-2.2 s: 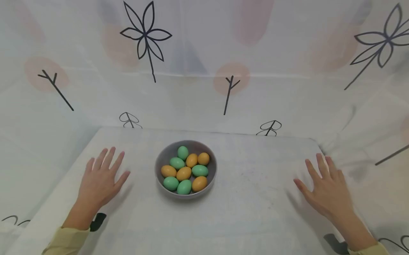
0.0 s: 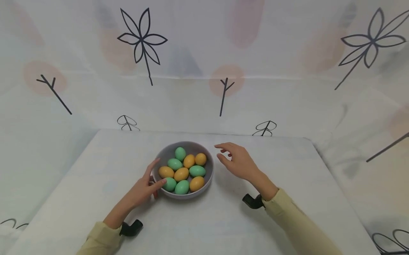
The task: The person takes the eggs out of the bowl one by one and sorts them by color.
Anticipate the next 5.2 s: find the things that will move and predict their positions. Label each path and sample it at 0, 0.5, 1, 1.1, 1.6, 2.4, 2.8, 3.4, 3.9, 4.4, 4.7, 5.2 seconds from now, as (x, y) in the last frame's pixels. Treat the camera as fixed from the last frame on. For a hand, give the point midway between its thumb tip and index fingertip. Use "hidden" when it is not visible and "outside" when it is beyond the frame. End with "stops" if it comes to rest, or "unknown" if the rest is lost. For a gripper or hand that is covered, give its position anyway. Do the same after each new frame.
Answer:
green egg: (174, 164) (174, 164) (174, 164) (174, 164) (174, 164) (173, 166) (173, 162) (178, 151) (204, 140) (224, 149) (227, 155) (227, 162)
right hand: (222, 152) (197, 147) (178, 152) (177, 155) (175, 165) (175, 166) (174, 163) (181, 151) (208, 139) (228, 150) (231, 155) (232, 163)

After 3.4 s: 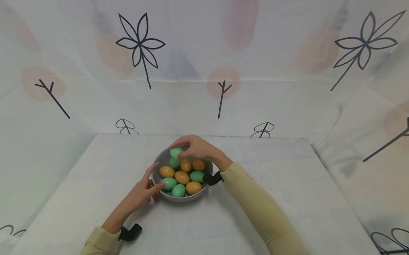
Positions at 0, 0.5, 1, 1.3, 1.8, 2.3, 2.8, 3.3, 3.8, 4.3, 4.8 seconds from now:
green egg: (176, 153) (202, 142) (223, 151) (225, 157) (226, 164) stops
right hand: (180, 153) (206, 141) (227, 151) (230, 157) (231, 164) (231, 163) (231, 155) (208, 147) (184, 147) (177, 155) (176, 165)

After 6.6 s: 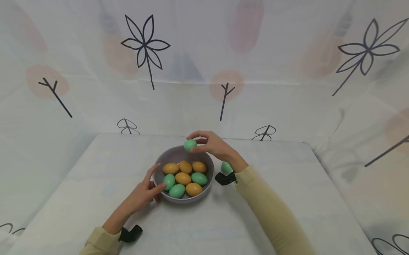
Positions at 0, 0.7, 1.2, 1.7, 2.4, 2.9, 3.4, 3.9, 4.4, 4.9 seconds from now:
green egg: (190, 146) (229, 148) (243, 159) (241, 166) stops
right hand: (195, 146) (234, 148) (248, 160) (246, 165) (243, 169) (243, 167) (245, 160) (234, 154) (210, 156) (182, 165)

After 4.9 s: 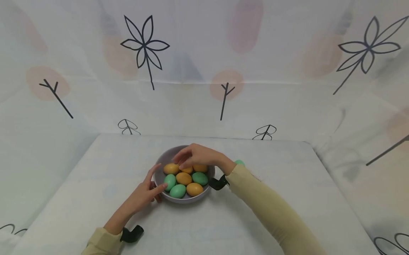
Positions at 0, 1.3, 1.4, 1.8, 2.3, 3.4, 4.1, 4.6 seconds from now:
green egg: (169, 182) (169, 184) (169, 183) (169, 179) (174, 170) (240, 151) (256, 160) (253, 164)
right hand: (182, 166) (172, 185) (172, 184) (172, 180) (177, 170) (245, 150) (260, 157) (258, 165)

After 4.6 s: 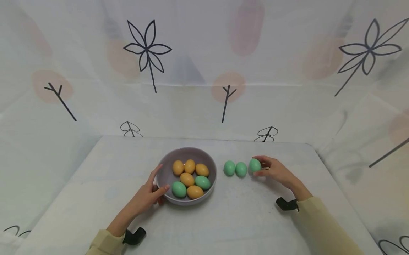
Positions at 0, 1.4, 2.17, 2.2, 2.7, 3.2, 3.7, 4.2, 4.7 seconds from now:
right hand: (260, 166) (258, 169) (259, 169) (259, 168) (260, 168) (258, 169) (259, 169) (250, 156) (214, 159)

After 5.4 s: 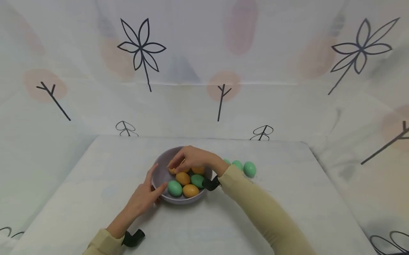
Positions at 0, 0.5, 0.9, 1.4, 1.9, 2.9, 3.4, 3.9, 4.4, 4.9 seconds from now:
green egg: (175, 188) (174, 189) (174, 189) (173, 188) (173, 176) (235, 153) (259, 161) (262, 168) stops
right hand: (178, 171) (175, 186) (175, 189) (176, 188) (177, 178) (240, 153) (265, 159) (269, 166) stops

